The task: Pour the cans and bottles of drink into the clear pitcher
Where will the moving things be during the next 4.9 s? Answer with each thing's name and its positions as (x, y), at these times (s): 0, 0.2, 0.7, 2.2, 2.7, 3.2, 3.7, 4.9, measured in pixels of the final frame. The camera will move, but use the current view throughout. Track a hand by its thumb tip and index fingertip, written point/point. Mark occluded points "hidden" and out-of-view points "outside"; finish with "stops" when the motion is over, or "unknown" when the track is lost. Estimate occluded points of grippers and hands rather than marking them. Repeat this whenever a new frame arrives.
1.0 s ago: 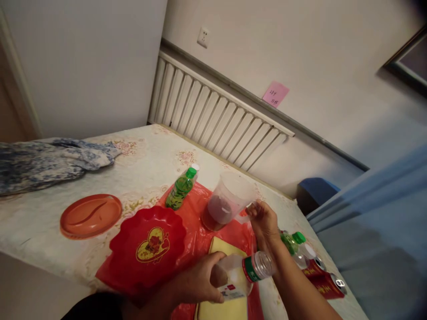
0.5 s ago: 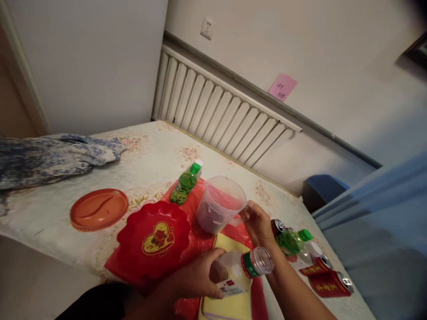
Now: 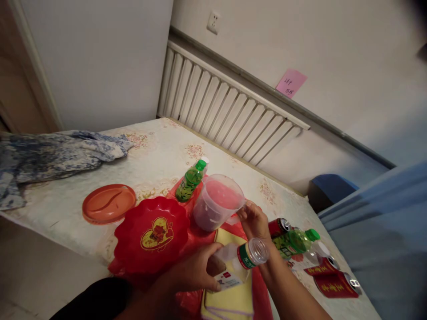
clear plastic pitcher: (218, 204) (225, 199) (238, 195) (222, 210) stops
clear bottle with white label and green neck band: (235, 263) (239, 265) (250, 271) (249, 265) (247, 255) (256, 256) stops
left hand: (218, 292)/(226, 259) (221, 293)/(229, 260) (230, 300)/(237, 258) (230, 290)/(237, 251) (235, 276)/(242, 245) (241, 278)/(248, 245) stops
right hand: (247, 202)/(250, 214) (255, 199)/(260, 211) (271, 197)/(278, 209) (262, 225)/(260, 224) (244, 277)/(245, 268) (257, 258)/(261, 257) (294, 255)/(290, 240) (291, 255)/(288, 232)

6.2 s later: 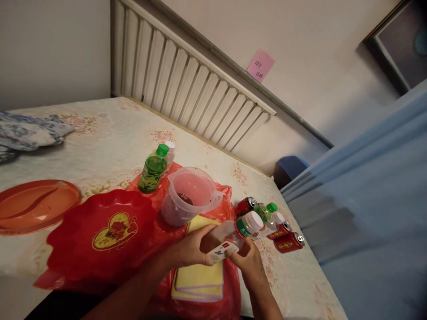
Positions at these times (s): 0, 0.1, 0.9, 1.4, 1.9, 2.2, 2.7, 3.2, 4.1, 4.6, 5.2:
clear bottle with white label and green neck band: (229, 238) (234, 239) (293, 277) (299, 272) (287, 244) (282, 240) (278, 236) (277, 234) (279, 232) (278, 232) (277, 235)
white bottle cap: (254, 221) (262, 223) (329, 271) (333, 268) (309, 235) (304, 231) (298, 226) (296, 224) (298, 222) (298, 221) (296, 225)
left hand: (214, 264)/(221, 228) (212, 262)/(218, 226) (210, 256)/(211, 240) (213, 258)/(214, 240) stops
right hand: (227, 249)/(231, 236) (233, 249)/(237, 236) (292, 283)/(292, 272) (299, 280)/(299, 264) (290, 249)/(290, 235) (280, 252)/(281, 241) (275, 252)/(273, 241) (275, 250)/(272, 241) (272, 246)/(270, 242) stops

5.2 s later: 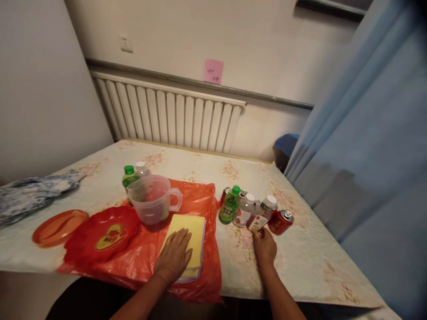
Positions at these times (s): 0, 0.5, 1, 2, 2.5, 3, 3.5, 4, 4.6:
green tea bottle: (130, 181) (130, 181) (130, 181) (122, 186) (123, 186) (95, 193) (101, 242) (126, 272) (130, 284)
green bottle cap: (129, 169) (129, 169) (129, 169) (125, 172) (124, 169) (86, 168) (76, 207) (114, 226) (125, 232)
left hand: (189, 248)/(192, 234) (188, 252)/(191, 236) (184, 255)/(187, 243) (139, 196)/(125, 182) (139, 189)/(128, 183) (112, 196)/(99, 189) (118, 241)/(112, 225) (142, 272)/(142, 244) (147, 284)/(149, 248)
right hand: (255, 229)/(258, 228) (256, 234)/(260, 231) (227, 244)/(227, 242) unknown

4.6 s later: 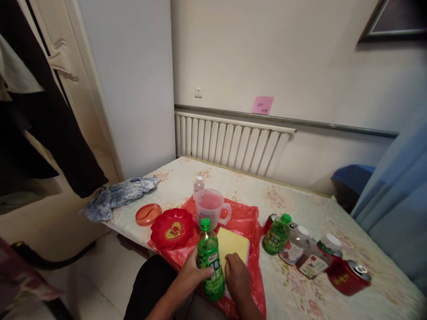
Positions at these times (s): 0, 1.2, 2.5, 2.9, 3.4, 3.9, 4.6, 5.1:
clear plastic pitcher: (209, 208) (209, 208) (209, 208) (209, 208) (209, 208) (208, 211) (209, 210) (224, 199)
green tea bottle: (210, 262) (213, 274) (206, 284) (202, 284) (196, 279) (194, 272) (190, 271) (192, 276)
green bottle cap: (206, 224) (214, 230) (233, 249) (229, 261) stops
left hand: (215, 271)/(212, 244) (218, 279)/(217, 253) (205, 301)/(212, 267) (203, 302)/(209, 265) (200, 290)/(204, 255) (196, 283)/(201, 252) (193, 285)/(197, 252) (194, 290)/(200, 253)
right hand: (230, 263)/(227, 265) (230, 262)/(226, 266) (233, 254)/(229, 246) (232, 267)/(226, 260) (235, 225)/(234, 223) (230, 202)/(226, 212) (226, 203)/(227, 212) (247, 189)/(250, 200)

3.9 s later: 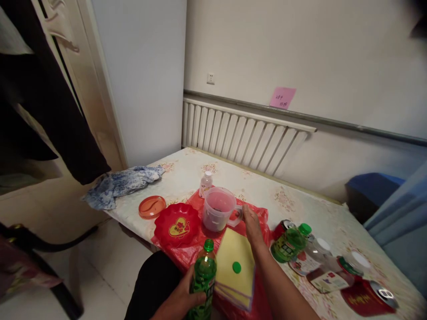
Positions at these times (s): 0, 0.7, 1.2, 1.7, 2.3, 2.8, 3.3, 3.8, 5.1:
clear plastic pitcher: (218, 211) (218, 209) (240, 202) (271, 237) outside outside outside outside outside
green tea bottle: (203, 281) (199, 279) (201, 287) (224, 294) (242, 297) (245, 302) (246, 304) (248, 306) (248, 308)
left hand: (206, 297)/(210, 257) (203, 298)/(205, 256) (205, 307)/(209, 259) outside/(228, 271) outside/(239, 280) outside/(242, 283) outside/(241, 285) stops
right hand: (245, 205)/(238, 214) (239, 205)/(239, 215) (270, 194)/(271, 207) unknown

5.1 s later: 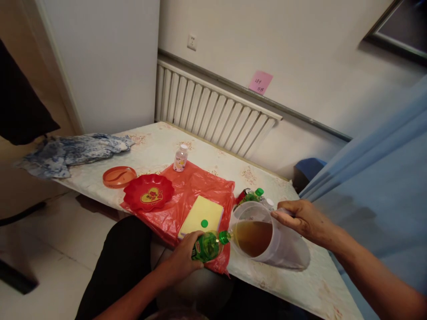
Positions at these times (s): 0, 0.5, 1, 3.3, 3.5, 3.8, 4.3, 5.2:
clear plastic pitcher: (266, 236) (265, 237) (264, 237) (224, 197) (208, 180) (193, 170) (189, 175) (193, 176)
green tea bottle: (209, 246) (208, 247) (208, 248) (194, 244) (192, 243) (189, 243) (186, 240) (196, 246)
left hand: (197, 265)/(204, 235) (197, 266)/(203, 235) (197, 267)/(203, 236) (186, 264)/(194, 233) (186, 265)/(193, 233) (182, 265)/(190, 233) (180, 262)/(189, 230) (202, 260)/(197, 229)
right hand: (271, 212)/(293, 222) (269, 212)/(292, 223) (268, 212)/(290, 224) (249, 179)/(254, 195) (232, 170)/(235, 182) (215, 166)/(215, 176) (208, 173)/(204, 181) (206, 227)/(203, 223)

